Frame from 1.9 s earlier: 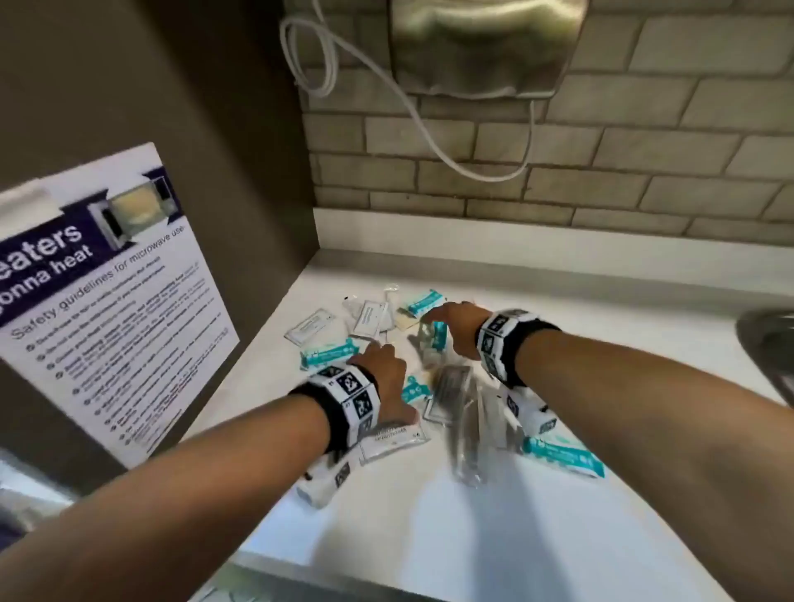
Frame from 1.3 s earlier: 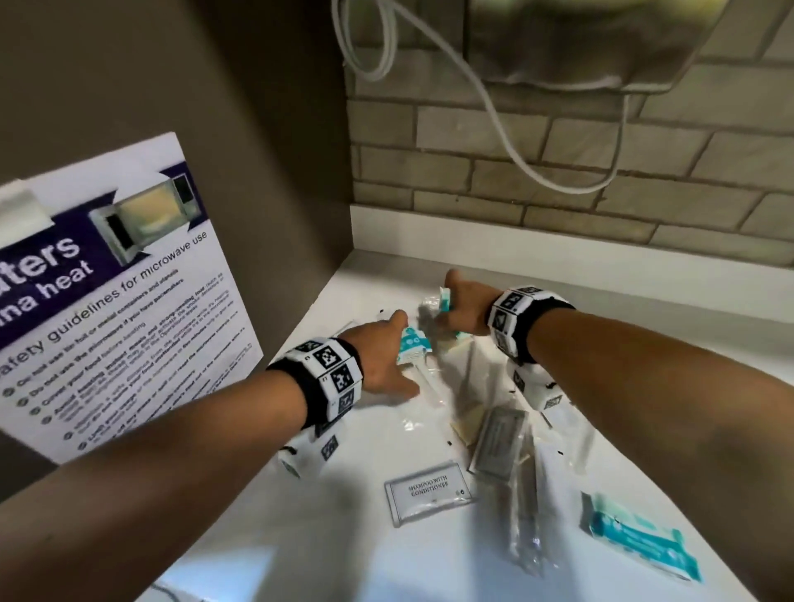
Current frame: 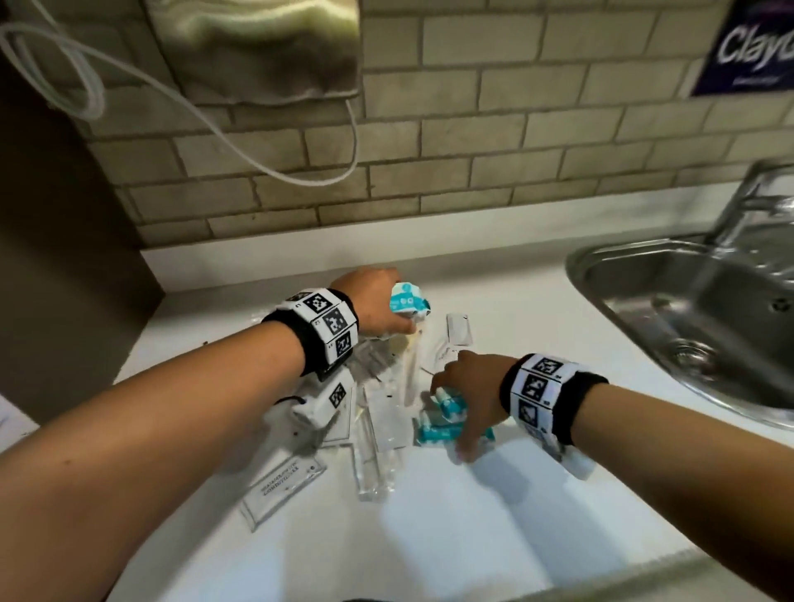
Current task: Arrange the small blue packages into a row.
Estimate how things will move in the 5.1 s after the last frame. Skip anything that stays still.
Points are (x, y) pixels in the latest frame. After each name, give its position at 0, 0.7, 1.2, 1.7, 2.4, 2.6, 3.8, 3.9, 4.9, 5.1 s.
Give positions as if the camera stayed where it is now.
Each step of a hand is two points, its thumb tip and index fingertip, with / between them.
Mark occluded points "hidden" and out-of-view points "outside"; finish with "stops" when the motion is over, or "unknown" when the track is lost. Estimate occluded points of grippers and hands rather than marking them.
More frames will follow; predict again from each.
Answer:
teal mini wipes packet: (447, 432) (524, 348) (538, 336) (553, 372) (567, 360) (546, 351) (527, 350) stops
teal mini wipes packet: (449, 403) (527, 330) (540, 328) (525, 370) (562, 321) (560, 340) (536, 373) stops
teal mini wipes packet: (408, 299) (514, 284) (519, 277) (519, 301) (532, 298) (532, 298) (512, 297) (511, 297) (497, 298) (497, 298)
left hand: (418, 328)/(398, 297) (510, 313)/(497, 287) (522, 292)/(502, 290) (503, 299)/(505, 297) (552, 365)/(537, 333) (525, 349)/(520, 318) (512, 309)/(486, 281) (510, 308)/(485, 284) (497, 317)/(474, 302) (498, 316)/(478, 303)
right hand: (452, 458)/(445, 404) (549, 349)/(530, 323) (559, 354)/(535, 325) (556, 400)/(512, 349) (574, 337)/(568, 306) (578, 353)/(563, 326) (567, 387)/(513, 337) (567, 384)/(513, 334) (517, 309)/(504, 295) (517, 307)/(504, 292)

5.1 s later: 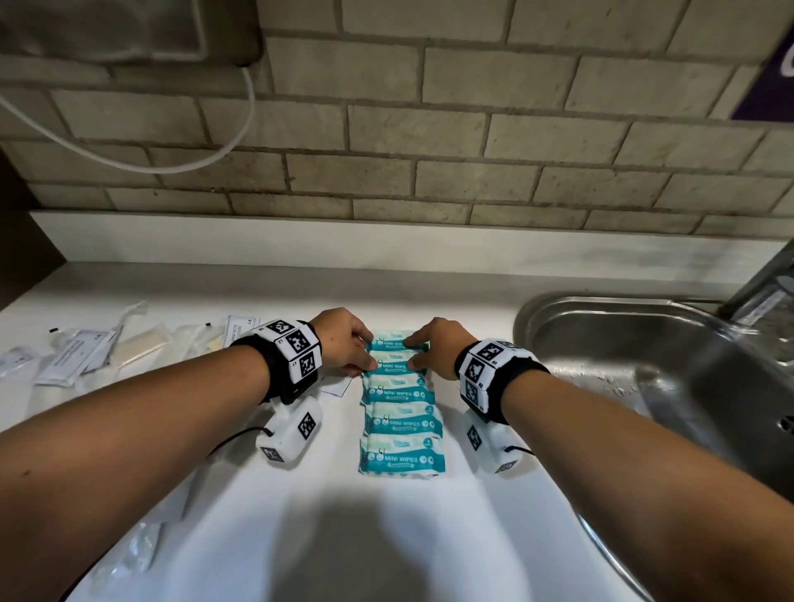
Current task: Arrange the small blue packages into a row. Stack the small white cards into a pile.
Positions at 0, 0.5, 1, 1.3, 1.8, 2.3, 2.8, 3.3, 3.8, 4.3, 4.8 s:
teal mini wipes packet: (402, 421) (390, 420) (387, 420) (383, 423) (381, 426) (380, 436) (396, 423) stops
teal mini wipes packet: (402, 456) (402, 456) (402, 456) (402, 456) (399, 465) (387, 463) (391, 455) stops
teal mini wipes packet: (398, 391) (384, 392) (382, 395) (376, 396) hidden hidden hidden hidden hidden (359, 395) (359, 395)
teal mini wipes packet: (393, 362) (388, 369) (389, 368) (399, 366) (401, 367) (402, 369) hidden hidden hidden (375, 370) (375, 370)
teal mini wipes packet: (391, 341) (391, 341) (398, 345) (405, 344) (406, 348) (407, 346) (398, 343) stops
white shampoo sachets: hidden hidden hidden hidden hidden hidden hidden (242, 332) (210, 299) (96, 330) (15, 345)
white shampoo sachet: hidden hidden hidden hidden hidden hidden hidden (19, 537) (19, 537) (19, 537) outside
white shampoo sachet: hidden hidden hidden hidden hidden hidden hidden (135, 453) (135, 453) (121, 468) hidden
wrapped cream soap bar: hidden hidden hidden hidden hidden hidden hidden (230, 372) (216, 397) (201, 401) (185, 405)
left hand: (380, 368)/(373, 344) (368, 373)/(371, 368) (375, 360)/(379, 343) (378, 375)/(393, 350) (385, 377)/(397, 346) (391, 388)/(401, 357) (317, 319)/(332, 311) (258, 354)/(238, 320) (198, 332)/(221, 269) (79, 346)/(94, 323) outside/(21, 328)
right hand: (410, 361)/(410, 336) (399, 420)/(394, 392) (399, 423)/(392, 399) (402, 432)/(382, 416) (375, 462)/(367, 425) (393, 482)/(366, 428) (351, 424)/(358, 410) (277, 397)/(267, 356) (260, 410)/(257, 382) (120, 464)/(116, 426) outside

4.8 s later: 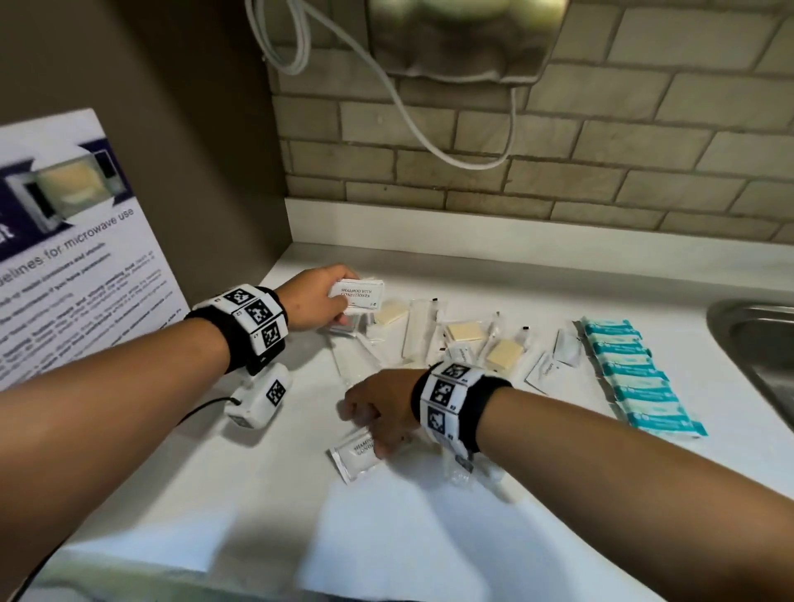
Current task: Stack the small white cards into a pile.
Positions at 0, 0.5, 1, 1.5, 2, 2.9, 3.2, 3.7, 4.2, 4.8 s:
white shampoo sachets: (357, 295) (322, 288) (326, 253) (299, 236) (283, 216) (342, 254) (432, 258) (466, 286) (432, 282) (461, 276)
white shampoo sachet: (356, 454) (340, 320) hidden hidden hidden hidden hidden hidden hidden hidden
white shampoo sachet: hidden hidden (280, 312) (280, 312) (269, 321) (344, 265) hidden hidden hidden hidden
white toothpaste sachet: (567, 348) (567, 348) (567, 348) (567, 348) (567, 348) (567, 348) (567, 348) (567, 348) (567, 348) (532, 339)
wrapped cream soap bar: (504, 355) (504, 355) (504, 355) (504, 355) (504, 355) (504, 355) (504, 355) (513, 353) (479, 345) (441, 337)
toothbrush in clear wrapper: (457, 433) (457, 433) (457, 433) (457, 433) (457, 433) (457, 433) (457, 433) (457, 433) (406, 410) (380, 412)
left hand: (344, 296)/(360, 283) (313, 285)/(334, 276) (330, 246)/(331, 241) (280, 223)/(284, 220) (262, 202)/(268, 197) (329, 241)/(341, 237) (447, 267)/(436, 251) (461, 285)/(459, 269) (427, 282)/(427, 267) (454, 275)/(455, 260)
right hand: (376, 451)/(352, 421) (356, 333)/(354, 307) (332, 274)/(345, 246) (335, 318)/(316, 307) (286, 325)/(273, 318) (357, 294)/(362, 259) (435, 287)/(454, 249) (505, 409)/(505, 318) (436, 417)/(439, 338) (484, 356)/(513, 326)

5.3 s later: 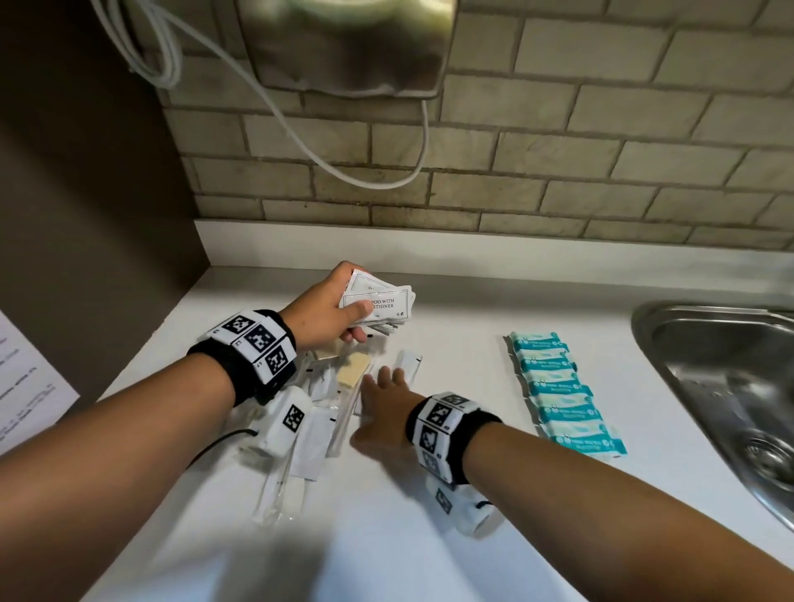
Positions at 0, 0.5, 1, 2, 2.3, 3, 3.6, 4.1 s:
white shampoo sachets: (377, 300) (390, 333) (445, 430) (451, 447) (451, 444) (466, 342) (462, 337) (457, 336)
white toothpaste sachet: (407, 365) (405, 403) (405, 403) (405, 403) (405, 403) hidden hidden hidden
left hand: (371, 302)/(371, 282) (384, 334)/(383, 311) (446, 449)/(439, 422) (435, 462)/(433, 420) (440, 457)/(432, 431) (450, 333)/(434, 314) (446, 330)/(436, 334) (445, 359)/(443, 329)
right hand: (355, 437)/(369, 378) (401, 382)/(431, 330) (459, 449)/(464, 423) (469, 462)/(469, 441) (463, 464)/(463, 438) (492, 351)/(490, 337) (490, 349)/(492, 345) (478, 359)/(467, 341)

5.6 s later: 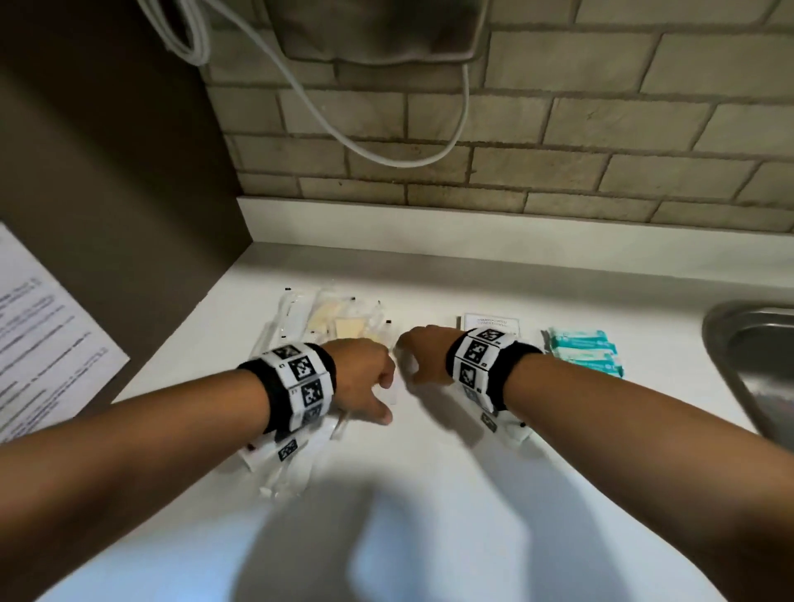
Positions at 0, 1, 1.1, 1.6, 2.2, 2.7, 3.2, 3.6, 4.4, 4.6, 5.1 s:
white toothpaste sachets: hidden hidden hidden (352, 304) (307, 303) (296, 281) (286, 287) (293, 283) (290, 296) (281, 299) (281, 271)
white toothpaste sachet: hidden (439, 302) (435, 302) (380, 306) (322, 319) hidden hidden hidden hidden hidden hidden
white toothpaste sachet: hidden (320, 426) (320, 426) (320, 426) (320, 426) (312, 428) (321, 378) (322, 306) (315, 303) (296, 303) hidden
left hand: (394, 417)/(385, 389) (385, 300)/(380, 306) (385, 289)/(376, 299) (336, 291)/(349, 277) (306, 284)/(319, 260) (272, 261)/(292, 257) (264, 272)/(291, 268) (271, 269)/(297, 263) (276, 276)/(300, 278) (293, 295)/(306, 288) (271, 261)/(284, 254)
right hand: (412, 383)/(405, 359) (460, 287)/(444, 280) (456, 288)/(436, 276) (380, 292)/(380, 284) (333, 298)/(334, 292) (320, 420)/(332, 381) (334, 371)/(341, 350) (345, 305)/(335, 293) (328, 289)/(323, 263) (315, 285)/(305, 266) (319, 312)/(343, 306)

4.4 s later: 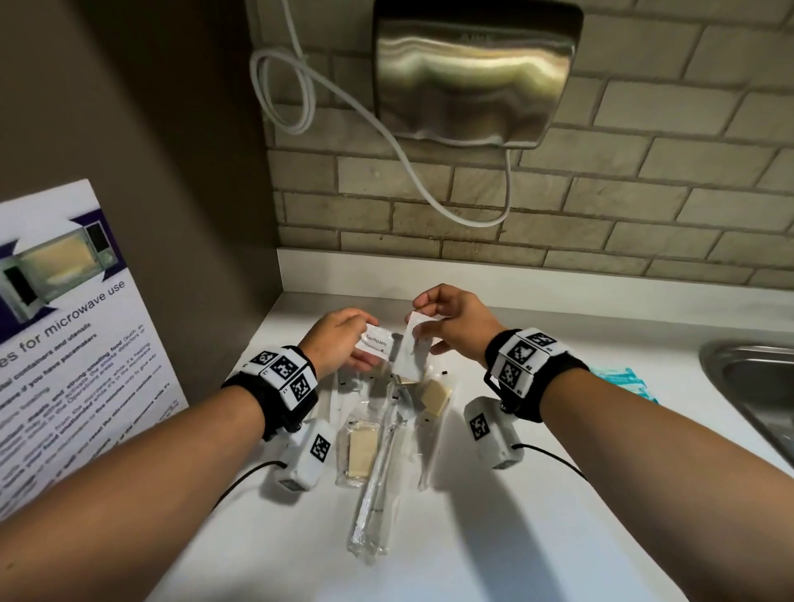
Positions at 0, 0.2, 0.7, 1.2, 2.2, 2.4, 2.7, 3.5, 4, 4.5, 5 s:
white toothpaste sachets: (376, 341) (371, 344) (370, 317) (352, 303) (315, 307) (313, 306) (306, 308) (394, 302) (507, 322) (518, 335) (546, 352)
white toothpaste sachet: (413, 346) (395, 346) hidden hidden hidden hidden hidden hidden hidden hidden hidden
white toothpaste sachet: (350, 374) (350, 374) (350, 374) (350, 374) (333, 344) (327, 343) (321, 348) (438, 303) (544, 312) (605, 332) (616, 361)
left hand: (359, 322)/(380, 324) (381, 339)/(388, 333) (355, 308)/(367, 301) (337, 298)/(351, 287) (296, 306)/(311, 292) (293, 304)/(308, 291) (285, 306)/(301, 293) (374, 298)/(394, 284) (538, 329)/(518, 307) (498, 335)/(513, 315) (521, 356)/(541, 333)
right hand: (417, 334)/(416, 309) (406, 330)/(397, 312) (398, 357)/(415, 350) (419, 395)/(432, 403) (361, 379)/(350, 364) (352, 368)/(348, 366) (332, 409)/(338, 390) (448, 277)/(444, 294) (560, 289)/(547, 309) (623, 337)/(610, 304) (605, 337)/(607, 314)

